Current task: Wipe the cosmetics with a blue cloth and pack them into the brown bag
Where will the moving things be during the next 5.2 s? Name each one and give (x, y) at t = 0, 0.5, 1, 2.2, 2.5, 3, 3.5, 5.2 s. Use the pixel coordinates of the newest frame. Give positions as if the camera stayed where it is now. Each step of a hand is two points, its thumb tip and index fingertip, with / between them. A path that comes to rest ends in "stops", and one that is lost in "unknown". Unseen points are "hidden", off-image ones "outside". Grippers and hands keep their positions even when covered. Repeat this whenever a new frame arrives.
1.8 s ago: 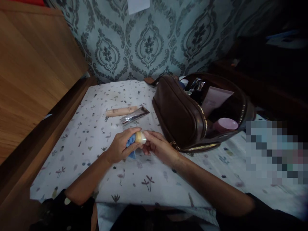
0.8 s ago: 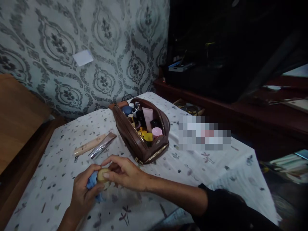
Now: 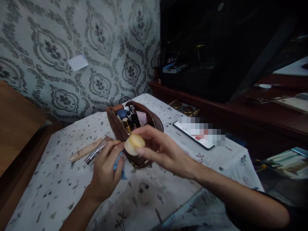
blue cloth: (119, 164) (115, 164) (111, 165) (124, 144) (121, 148) (122, 148) (119, 161) (110, 171)
small bottle with pale yellow cap: (135, 144) (136, 120) (134, 125) (138, 135) (138, 137) (138, 140) (138, 143) (138, 143)
brown leather cosmetics bag: (136, 128) (138, 136) (139, 137) (136, 136) stops
left hand: (121, 153)/(128, 147) (126, 139)/(137, 137) (128, 149)/(128, 150) (126, 149)/(133, 143) (125, 150)/(133, 140) (125, 150)/(132, 141) (122, 152)/(128, 142) (111, 166)/(116, 164)
right hand: (134, 149)/(130, 138) (136, 123)/(136, 118) (134, 123)/(136, 124) (137, 135)/(140, 135) (137, 144)/(138, 146) (141, 144)/(138, 148) (144, 133)/(138, 138) (132, 121)/(128, 122)

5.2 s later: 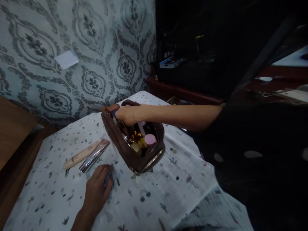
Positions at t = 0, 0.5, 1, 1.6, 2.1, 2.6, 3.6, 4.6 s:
blue cloth: (107, 180) (107, 179) (106, 179) (91, 162) (109, 154) (109, 156) (111, 152) (82, 170)
left hand: (108, 174)/(113, 170) (109, 173)/(114, 171) (107, 173)/(112, 170) (94, 156)/(97, 146) (114, 132)/(122, 131) (111, 134)/(120, 135) (112, 134)/(123, 125) (83, 165)/(83, 158)
right hand: (129, 123)/(125, 124) (128, 123)/(123, 123) (128, 119)/(125, 125) (124, 121)/(127, 121) (127, 126)/(123, 124) (128, 129)/(122, 128) (140, 141)/(133, 143) (106, 192)/(103, 201)

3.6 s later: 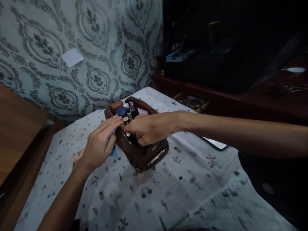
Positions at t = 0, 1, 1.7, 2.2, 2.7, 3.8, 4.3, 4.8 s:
blue cloth: (113, 149) (87, 165) (75, 164) (94, 184) (109, 170) (100, 167) (87, 168) (91, 173)
shiny silver tube: (100, 150) (100, 150) (100, 150) (104, 158) (92, 164) (106, 166) (99, 163) (100, 168)
left hand: (114, 132)/(125, 123) (88, 160)/(88, 153) (73, 156)/(76, 154) (99, 167)/(103, 167) (107, 175)/(112, 161) (100, 169)/(103, 158) (85, 162)/(89, 162) (90, 166)/(95, 161)
right hand: (142, 139)/(134, 141) (106, 187)/(104, 195) (106, 169)/(102, 165) (108, 171)/(104, 160) (108, 178)/(105, 159) (108, 175)/(108, 166) (108, 171)/(106, 163) (104, 176)/(99, 167)

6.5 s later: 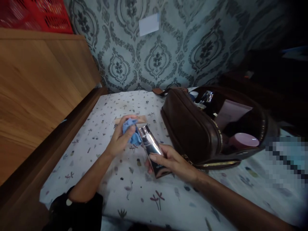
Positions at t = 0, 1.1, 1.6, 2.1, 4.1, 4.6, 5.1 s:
blue cloth: (132, 131) (129, 140) (131, 136) (129, 139) hidden hidden (218, 138)
shiny silver tube: (154, 151) (152, 157) (155, 158) (148, 151) hidden hidden (241, 138)
left hand: (136, 126)/(139, 118) (138, 137)/(143, 129) (139, 138)/(148, 131) (140, 133)/(135, 139) unknown
right hand: (148, 156)/(148, 156) (150, 155)/(147, 154) (152, 152)/(147, 151) (146, 159)/(147, 156) (165, 160)/(161, 134) (234, 199)/(208, 148) (295, 168)/(244, 151)

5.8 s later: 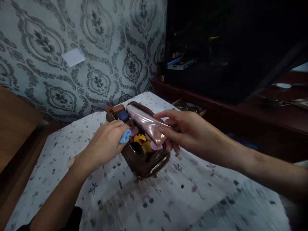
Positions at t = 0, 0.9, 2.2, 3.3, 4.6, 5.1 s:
blue cloth: (125, 136) (124, 136) (124, 135) (124, 135) (81, 159) (92, 177)
shiny silver tube: (148, 125) (138, 135) (134, 132) (134, 134) hidden hidden
beige foundation tube: (71, 162) (71, 162) (71, 162) (71, 162) (88, 152) (98, 168)
brown leather cosmetics bag: (142, 141) (140, 141) (139, 141) (139, 141) (136, 144) (136, 144)
left hand: (127, 135)/(130, 135) (127, 133)/(130, 130) (129, 131)/(131, 132) (127, 132)/(129, 134) (84, 160)/(83, 156) (96, 174)/(98, 166)
right hand: (151, 128)/(148, 127) (145, 132)/(147, 141) (144, 137)/(141, 138) (136, 138)/(137, 138) (100, 182)/(98, 179) (95, 184)/(98, 169)

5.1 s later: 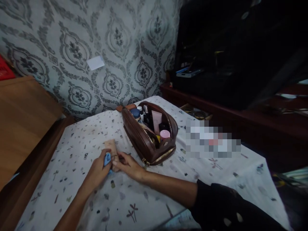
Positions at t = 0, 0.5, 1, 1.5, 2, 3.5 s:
blue cloth: (107, 160) (111, 153) (93, 155) (96, 156) (96, 154) (101, 154)
beige foundation tube: (113, 153) (118, 157) (109, 159) (113, 164) stops
left hand: (111, 157)/(112, 152) (115, 149)/(117, 145) (97, 147)/(96, 154) (101, 149)/(98, 157) (102, 150)/(100, 156) (102, 149)/(100, 146)
right hand: (111, 164)/(112, 155) (114, 162)/(113, 152) (115, 163)/(113, 155) (140, 147)/(135, 148) (157, 130)/(156, 134) (117, 171)/(115, 158)

